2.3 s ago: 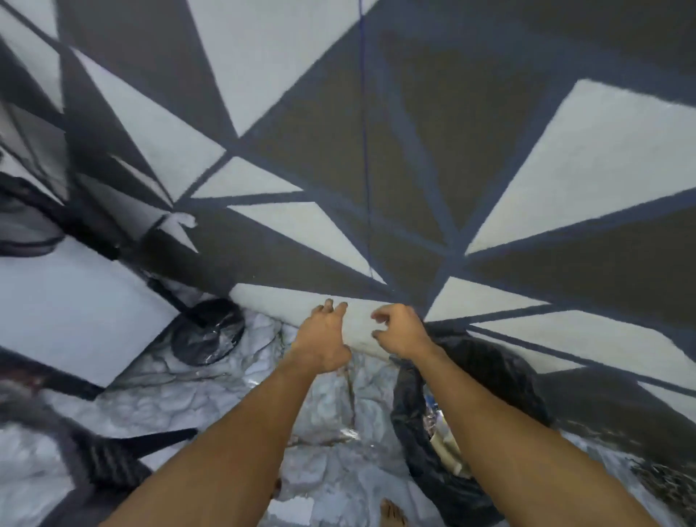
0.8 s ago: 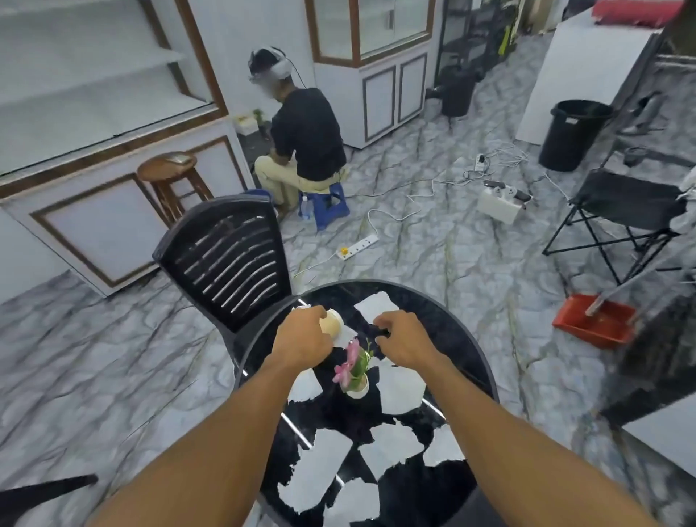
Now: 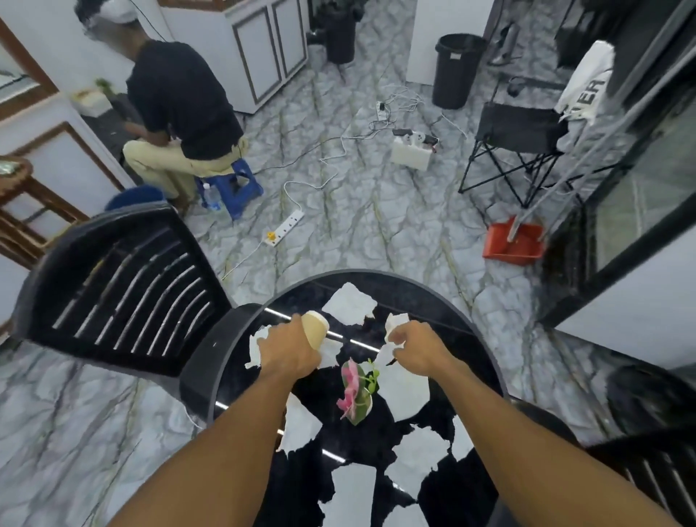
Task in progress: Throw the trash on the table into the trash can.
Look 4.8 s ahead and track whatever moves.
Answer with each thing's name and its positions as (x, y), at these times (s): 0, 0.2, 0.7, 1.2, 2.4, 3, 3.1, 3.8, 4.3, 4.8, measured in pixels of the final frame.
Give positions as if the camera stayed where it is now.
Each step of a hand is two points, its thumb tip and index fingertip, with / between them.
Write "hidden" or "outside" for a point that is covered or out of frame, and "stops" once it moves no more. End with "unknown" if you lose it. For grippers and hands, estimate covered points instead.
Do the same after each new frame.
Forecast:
tan paper cup: (314, 329) (346, 290) outside outside outside stops
bunch of torn white tissues: (411, 459) (411, 459) (411, 459) (411, 459) (411, 459) (411, 459) (411, 459) (411, 459) (393, 477) (379, 460)
left hand: (311, 354)/(299, 329) (354, 328)/(341, 292) outside unknown
right hand: (401, 353)/(391, 342) (439, 349)/(429, 337) outside unknown

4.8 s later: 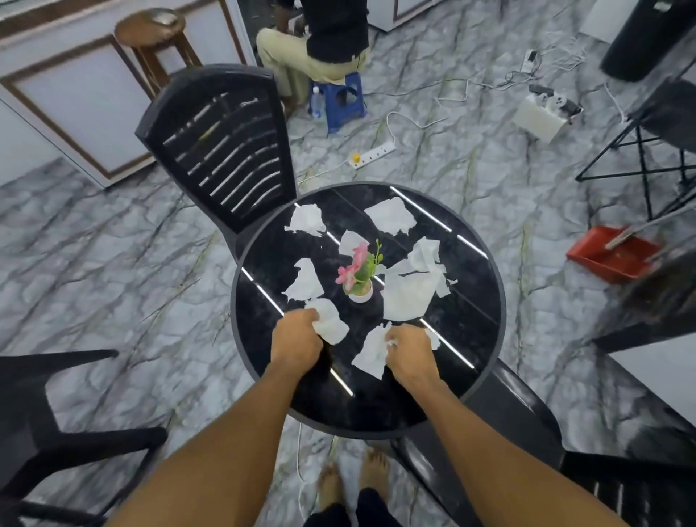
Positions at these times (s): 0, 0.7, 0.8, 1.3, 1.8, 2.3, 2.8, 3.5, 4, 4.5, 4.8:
bunch of torn white tissues: (357, 339) (330, 325) (331, 326) (426, 424) outside hidden hidden hidden outside outside hidden
left hand: (301, 337)/(317, 319) (294, 305)/(304, 304) (293, 315)/(303, 319) (410, 428)/(421, 421) outside unknown
right hand: (403, 349)/(394, 349) (362, 338)/(354, 329) (365, 338)/(356, 329) (453, 430)/(441, 409) outside unknown

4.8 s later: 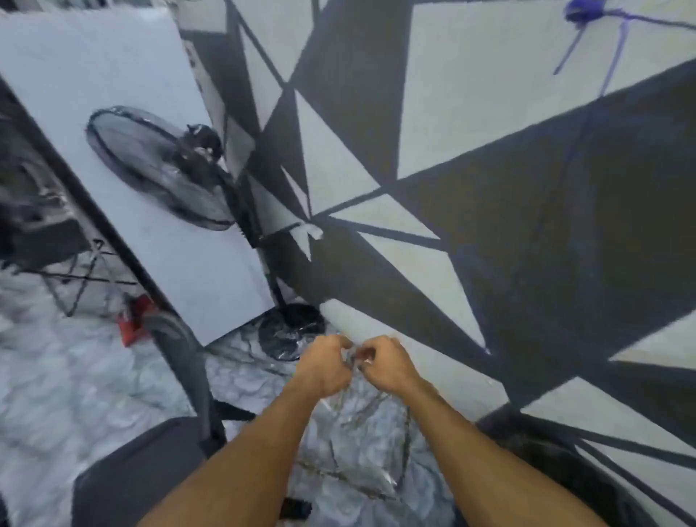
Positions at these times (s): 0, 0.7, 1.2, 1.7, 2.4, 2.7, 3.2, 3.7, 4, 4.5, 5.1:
bunch of torn white tissues: outside outside outside outside outside outside outside outside (181, 363) (413, 394) (585, 473)
left hand: (347, 363)/(350, 353) outside outside outside outside outside outside outside (149, 370)/(153, 360) (397, 388)/(405, 382) (566, 452)/(599, 466)
right hand: (364, 365)/(357, 360) outside outside outside outside outside outside outside (146, 376)/(143, 358) (401, 394)/(410, 385) (589, 469)/(600, 466)

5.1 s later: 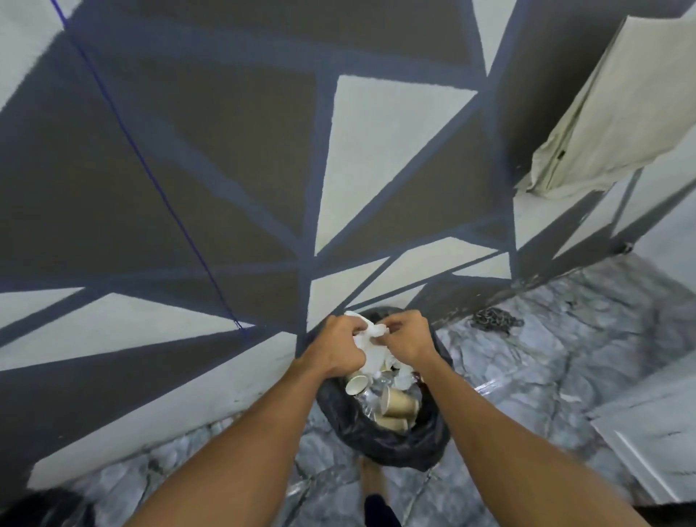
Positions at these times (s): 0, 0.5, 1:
bunch of torn white tissues: (371, 341) (395, 312) (391, 316)
left hand: (358, 351)/(374, 334) (387, 301)/(391, 294) (381, 309)/(384, 301)
right hand: (373, 343)/(374, 333) (401, 303)/(403, 292) (407, 311)/(405, 307)

